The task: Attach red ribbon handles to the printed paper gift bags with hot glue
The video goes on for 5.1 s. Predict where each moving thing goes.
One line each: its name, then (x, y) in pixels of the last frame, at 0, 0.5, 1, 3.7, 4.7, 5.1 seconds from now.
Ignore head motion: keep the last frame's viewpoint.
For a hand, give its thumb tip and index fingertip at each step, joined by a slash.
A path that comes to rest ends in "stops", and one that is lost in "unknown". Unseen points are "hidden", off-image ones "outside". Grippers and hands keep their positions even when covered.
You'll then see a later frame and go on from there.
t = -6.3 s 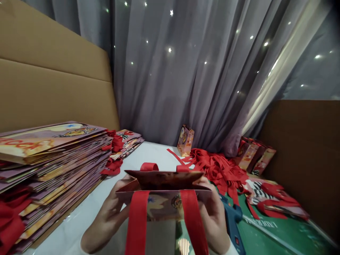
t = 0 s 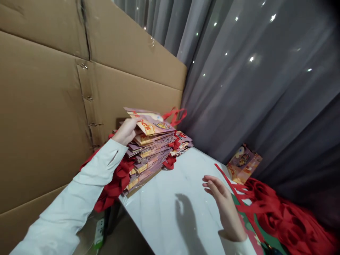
printed paper gift bag: (244, 164) (244, 164) (242, 158) (201, 163) (206, 168) (207, 168)
left hand: (145, 113)/(148, 116) (152, 126)/(145, 117) unknown
right hand: (208, 180)/(206, 178) (229, 167)/(228, 164) (247, 157)/(245, 155) (198, 197)/(199, 194) (204, 194)/(203, 194) (204, 193)/(204, 193)

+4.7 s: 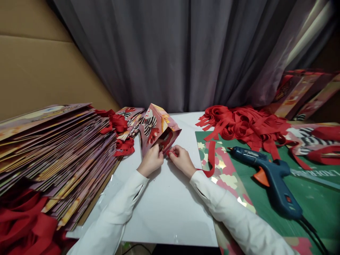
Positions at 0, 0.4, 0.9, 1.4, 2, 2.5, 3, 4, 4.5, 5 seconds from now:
printed paper gift bag: (158, 130) (159, 129) (160, 130) (160, 131) (157, 129) (159, 127) (158, 122) (154, 129) (159, 134) (163, 132)
red ribbon strip: (207, 174) (207, 174) (207, 174) (206, 174) (206, 173) (206, 173) (206, 172) (230, 171) (195, 183) (194, 186)
left hand: (160, 151)/(162, 141) (163, 151)/(164, 143) (163, 151)/(165, 142) (164, 152)/(166, 142) (163, 149)/(163, 144) (165, 150)/(163, 141) (165, 148)/(162, 136) (162, 149)/(163, 139) (163, 156)/(168, 156) (174, 153)/(169, 145)

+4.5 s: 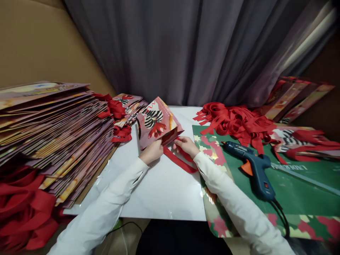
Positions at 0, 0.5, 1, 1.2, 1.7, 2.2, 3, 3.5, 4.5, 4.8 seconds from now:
printed paper gift bag: (158, 124) (162, 122) (161, 121) (161, 121) (162, 122) (162, 122) (163, 123) (165, 128) (175, 125) (177, 124)
red ribbon strip: (190, 169) (190, 172) (190, 173) (190, 173) (190, 173) (189, 177) (188, 178) (192, 182) (193, 186) (193, 186)
left hand: (161, 145)/(165, 145) (172, 143)/(167, 136) (171, 142)/(167, 135) (171, 142)/(167, 135) (172, 144)/(167, 135) (173, 143)/(168, 135) (172, 144)/(169, 138) (172, 150)/(164, 150) (172, 156)/(177, 148) (170, 154)/(177, 151)
right hand: (173, 141)/(174, 144) (174, 142)/(177, 151) (176, 144)/(173, 150) (176, 143)/(174, 150) (177, 142)/(178, 145) (178, 140)/(177, 146) (174, 141)/(175, 141) (179, 142)/(181, 140) (187, 126)/(187, 123) (190, 125)/(189, 122)

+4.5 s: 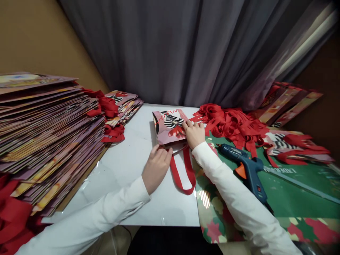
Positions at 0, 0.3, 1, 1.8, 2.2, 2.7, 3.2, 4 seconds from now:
printed paper gift bag: (171, 127) (173, 125) (172, 124) (163, 123) stops
red ribbon strip: (188, 192) (188, 192) (185, 190) (184, 183) (184, 183) (184, 186) stops
blue hot glue gun: (248, 165) (248, 165) (248, 165) (248, 165) (248, 165) (248, 165) (249, 163) (209, 148)
left hand: (167, 158)/(172, 150) (165, 157)/(172, 153) (158, 161)/(174, 152) (157, 161)/(172, 147) stops
right hand: (183, 128)/(183, 125) (186, 127)/(185, 124) (183, 172)/(182, 158) (186, 156)/(183, 153) (185, 154)/(181, 151) (185, 146)/(181, 145) (240, 171)/(254, 180) (201, 160)/(201, 156)

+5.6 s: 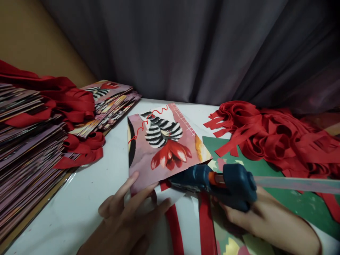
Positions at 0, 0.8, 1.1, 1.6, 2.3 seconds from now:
printed paper gift bag: (164, 145) (163, 144) (160, 145) (154, 146) (155, 144)
blue hot glue gun: (223, 184) (241, 183) (240, 184) (234, 183) (224, 182)
left hand: (139, 224)/(171, 200) (152, 226)/(172, 205) (153, 227)/(171, 204) (158, 228)/(176, 199) (139, 224)/(170, 205)
right hand: (224, 205)/(225, 212) (245, 209)/(249, 211) (243, 205)/(240, 197) unknown

